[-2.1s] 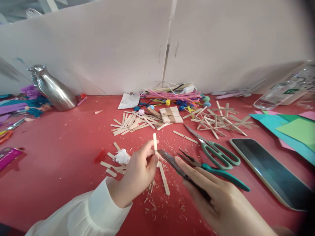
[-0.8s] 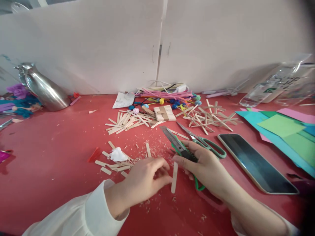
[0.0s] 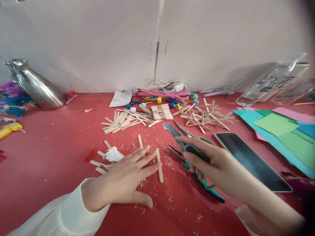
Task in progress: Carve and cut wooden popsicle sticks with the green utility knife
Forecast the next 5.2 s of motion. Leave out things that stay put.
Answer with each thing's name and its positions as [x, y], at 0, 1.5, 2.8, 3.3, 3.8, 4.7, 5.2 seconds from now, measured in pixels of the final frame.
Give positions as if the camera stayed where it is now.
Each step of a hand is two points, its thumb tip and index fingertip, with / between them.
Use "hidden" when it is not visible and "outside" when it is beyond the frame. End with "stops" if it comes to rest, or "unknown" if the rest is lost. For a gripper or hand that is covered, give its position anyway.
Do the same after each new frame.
green utility knife: [190, 147] [216, 192] hidden hidden hidden [203, 199] [200, 200]
wooden popsicle stick: [159, 165] [165, 176] stops
left hand: [154, 207]/[161, 164] outside/[174, 182] outside/[173, 184] outside/[174, 187] outside/[174, 187] outside/[173, 189] outside/[173, 189]
right hand: [185, 154]/[177, 139] [174, 173]/[171, 174] unknown

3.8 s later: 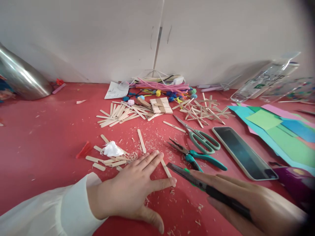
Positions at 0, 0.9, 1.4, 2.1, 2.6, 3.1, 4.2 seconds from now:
green utility knife: hidden [207, 191] [205, 192] [214, 185] [201, 189] hidden [207, 188]

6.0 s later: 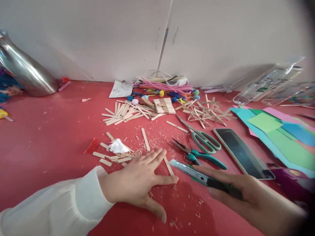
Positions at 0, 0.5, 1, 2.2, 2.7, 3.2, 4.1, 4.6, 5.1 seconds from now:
green utility knife: [208, 180] [211, 182] [215, 184] hidden hidden [210, 181] [214, 179] [203, 178] [225, 202]
wooden popsicle stick: [169, 168] [169, 168] [169, 168] [172, 173] [173, 173] [173, 172] [172, 170] [172, 167] [175, 172]
left hand: outside/[180, 180] outside/[180, 180] [169, 234]/[180, 180] [172, 225]/[179, 178] [173, 231]/[180, 180] outside/[182, 180] [177, 212]/[179, 177] [175, 217]/[176, 180] [176, 197]/[167, 165]

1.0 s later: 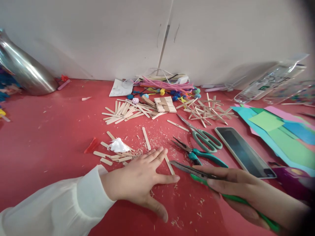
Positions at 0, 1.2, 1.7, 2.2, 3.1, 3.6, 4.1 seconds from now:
green utility knife: [217, 183] hidden hidden [211, 180] [216, 178] [205, 177] [226, 202]
wooden popsicle stick: [170, 167] [173, 172] [174, 172] [174, 172] [173, 170] [173, 166] [176, 171]
left hand: [171, 234]/[181, 179] [173, 224]/[180, 177] [175, 230]/[181, 179] outside/[183, 179] [178, 211]/[180, 176] [177, 216]/[177, 179] [178, 197]/[168, 165]

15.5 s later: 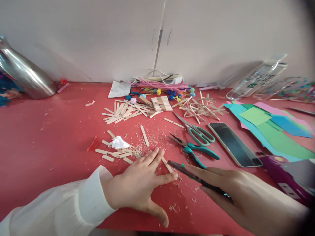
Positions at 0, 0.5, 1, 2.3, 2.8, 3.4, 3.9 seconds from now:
green utility knife: [207, 176] [208, 174] [193, 140] [180, 125] [181, 127] [186, 124] [183, 128]
wooden popsicle stick: [168, 167] [168, 166] [167, 166] [171, 144] [172, 145] [174, 142] [172, 141]

